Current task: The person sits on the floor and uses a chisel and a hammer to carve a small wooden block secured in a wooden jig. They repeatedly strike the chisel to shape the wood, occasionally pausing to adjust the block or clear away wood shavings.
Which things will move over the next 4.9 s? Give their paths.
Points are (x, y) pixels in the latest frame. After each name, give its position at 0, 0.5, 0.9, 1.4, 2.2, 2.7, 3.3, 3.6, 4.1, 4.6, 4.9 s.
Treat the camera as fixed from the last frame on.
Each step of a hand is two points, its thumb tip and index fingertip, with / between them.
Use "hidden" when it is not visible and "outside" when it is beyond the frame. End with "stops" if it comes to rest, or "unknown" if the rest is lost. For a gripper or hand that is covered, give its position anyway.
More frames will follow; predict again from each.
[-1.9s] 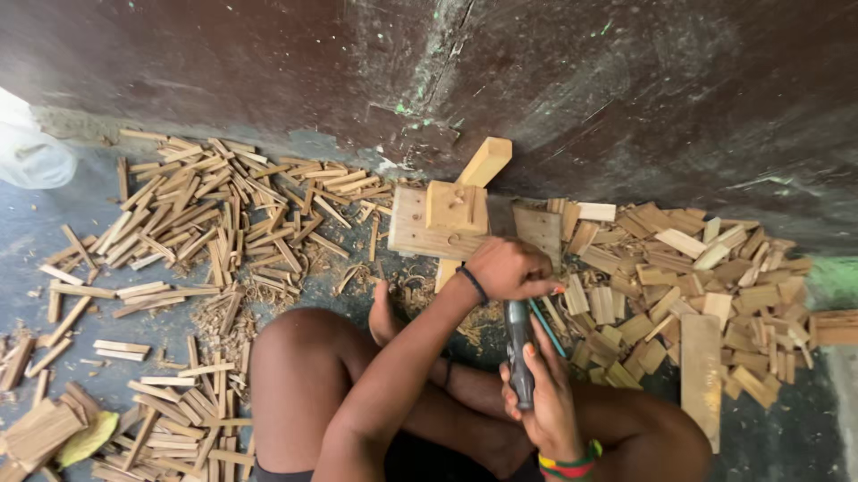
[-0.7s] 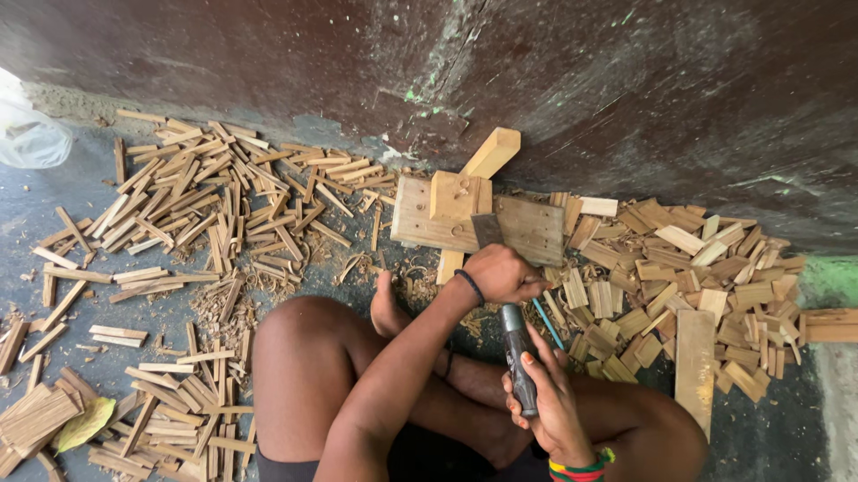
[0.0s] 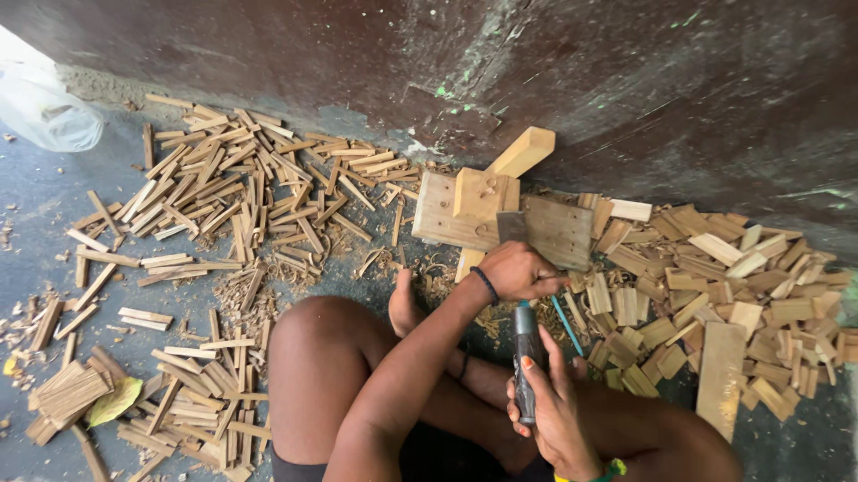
wide chisel with teal neck and dark handle: (523, 313) (510, 304) (514, 291) (517, 272) (522, 318) (520, 309) (536, 294) (528, 312) (518, 274) (557, 314) (550, 306)
left hand: (563, 287)/(537, 286) (557, 288)/(550, 279) (560, 278)/(532, 276) (552, 267)/(532, 261) (564, 296)/(543, 292) (557, 280)/(542, 280) (579, 281)/(564, 271) (568, 294)/(556, 286) (563, 249)/(544, 244) (495, 222)/(494, 195) (494, 223)/(497, 203)
right hand: (526, 358)/(537, 328) (514, 350)/(526, 319) (513, 336)/(524, 307) (521, 319)/(529, 291) (531, 365)/(534, 332) (514, 349)/(530, 323) (540, 346)/(546, 313) (536, 360)/(539, 329) (523, 315)/(528, 289) (552, 354)/(557, 333) (541, 350)/(548, 329)

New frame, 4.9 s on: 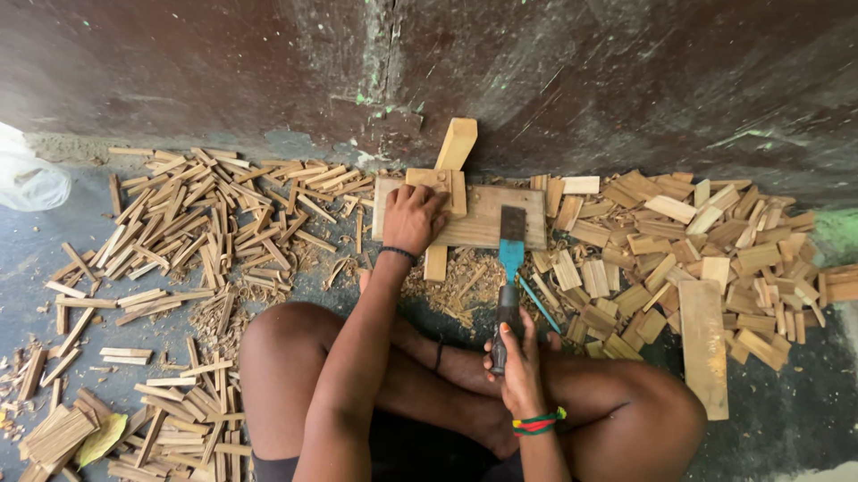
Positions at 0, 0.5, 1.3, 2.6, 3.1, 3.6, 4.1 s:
wide chisel with teal neck and dark handle: (509, 285) (510, 284) (482, 294) (461, 250) (530, 269) (521, 285) (518, 282)
left hand: (444, 214)/(444, 195) (446, 209)/(436, 189) (523, 273)/(506, 265) (504, 216)/(494, 215) (460, 217)/(451, 205) (445, 199)/(435, 194) (443, 197)/(429, 198)
right hand: (504, 327)/(512, 308) (502, 327)/(517, 304) (498, 338)/(497, 314) (460, 288)/(471, 268) (526, 313)/(532, 290) (518, 322)/(529, 304) (510, 320)/(525, 301)

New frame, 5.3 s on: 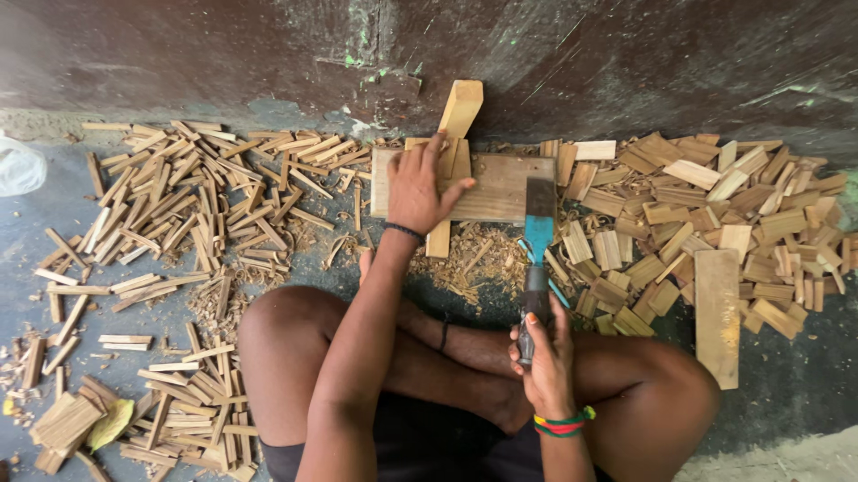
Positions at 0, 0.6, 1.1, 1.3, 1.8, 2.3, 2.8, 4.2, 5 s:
wide chisel with teal neck and dark handle: (536, 268) (486, 282) (481, 275) (483, 275) (487, 240) (498, 249) (518, 270) (514, 265) (498, 270)
left hand: (476, 179)/(440, 129) (534, 258)/(519, 243) (529, 244)/(504, 247) (529, 239)/(498, 246) (524, 210)/(519, 205) (490, 218)/(477, 215) (447, 190)/(440, 174) (466, 182)/(447, 136) (541, 244)/(522, 238)
right hand: (531, 316)/(544, 291) (502, 329)/(502, 300) (494, 326)/(497, 300) (491, 327)/(497, 300) (479, 281)/(493, 260) (506, 302)/(510, 274) (518, 316)/(527, 294) (516, 311)/(524, 288) (514, 317)/(512, 292)

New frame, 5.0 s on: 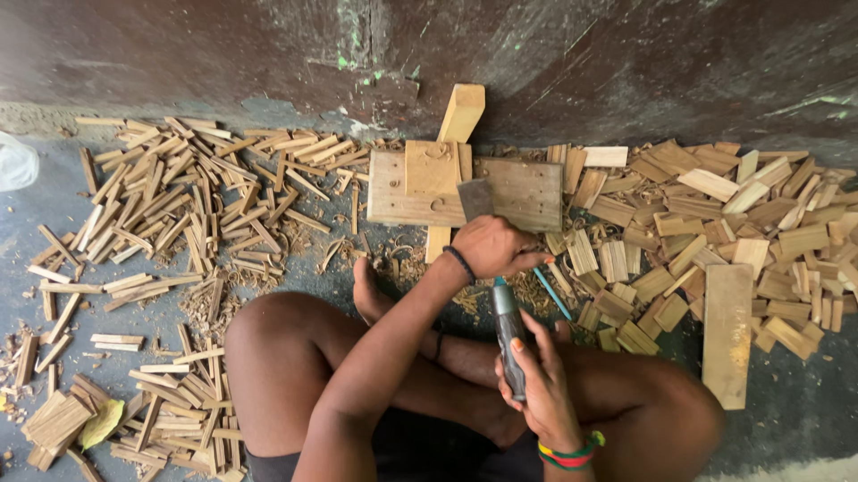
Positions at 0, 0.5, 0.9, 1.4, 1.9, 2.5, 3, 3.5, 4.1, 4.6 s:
wide chisel with teal neck and dark handle: (501, 288) (492, 286) (483, 267) (477, 239) (557, 299) (552, 282) (552, 283) (534, 257) (531, 245) (537, 230)
thin wooden strip: (457, 163) (457, 163) (457, 163) (460, 174) (463, 185) (427, 194) (272, 373) outside hidden hidden
left hand: (548, 263)/(528, 254) (539, 256)/(515, 254) (534, 241)/(509, 239) (531, 212)/(507, 207) (476, 207)/(450, 176) (410, 216)/(416, 218) (257, 379)/(252, 364) outside (86, 328)/(62, 320) (94, 228)/(74, 219)
right hand: (516, 341)/(515, 312) (499, 339)/(504, 311) (487, 321)/(493, 297) (474, 293)/(483, 270) (551, 345)/(558, 322) (546, 324)/(551, 306) (543, 322)/(551, 306) (526, 295)/(539, 283) (523, 276)/(523, 276) (525, 266)/(526, 263)

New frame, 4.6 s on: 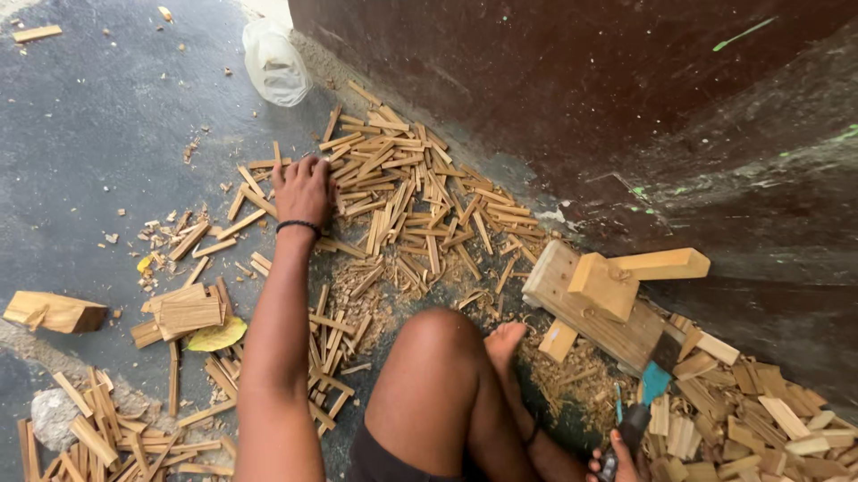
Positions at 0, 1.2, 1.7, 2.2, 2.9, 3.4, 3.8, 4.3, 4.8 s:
wide chisel with teal neck and dark handle: (642, 404) (628, 414) (633, 412) (632, 409) (633, 406) (627, 423) (630, 428) (628, 424) (621, 416)
left hand: (332, 180)/(324, 164) (326, 207)/(334, 191) (413, 288)/(410, 267) (337, 240)/(324, 224) (348, 259)/(339, 253) (337, 249)/(350, 235) (304, 226)/(296, 190) (233, 257)/(225, 231) (366, 257)/(364, 227)
right hand: (617, 428)/(612, 422) (594, 437)/(601, 439) (599, 436)/(605, 439) (596, 433)/(599, 435) (598, 431)/(603, 433) (591, 451)/(595, 455) (593, 454)/(595, 457) (592, 452)/(591, 451) (587, 447)/(589, 444)

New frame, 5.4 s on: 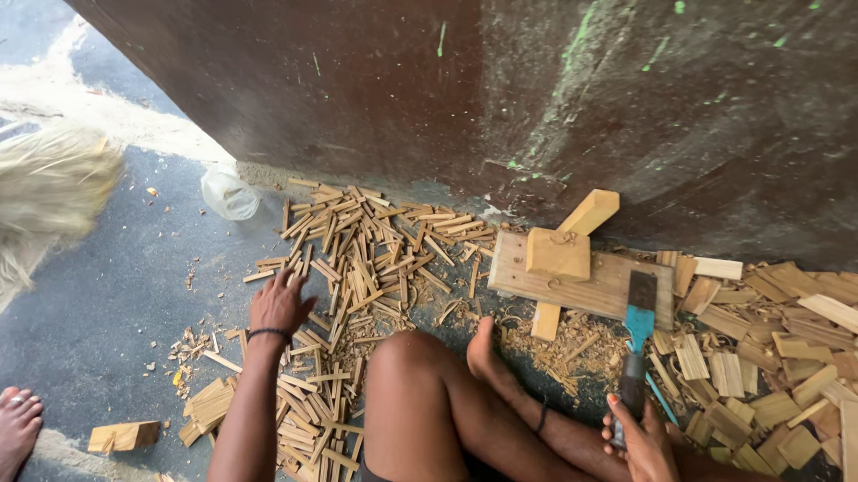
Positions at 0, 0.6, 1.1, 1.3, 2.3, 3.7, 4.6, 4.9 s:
thin wooden strip: hidden hidden hidden hidden hidden (366, 211) (541, 263) (590, 249)
left hand: (316, 299)/(305, 277) (362, 221)/(351, 205) (357, 238)/(354, 239) (349, 252)/(350, 253) (349, 212)/(358, 196) (382, 229)/(394, 222) (551, 272)/(534, 266) (602, 257)/(569, 268)
right hand: (610, 401)/(619, 398) (611, 406)/(625, 400) (607, 396)/(624, 385) (608, 400)/(621, 394) (612, 412)/(639, 399) (608, 408)/(622, 403) stops

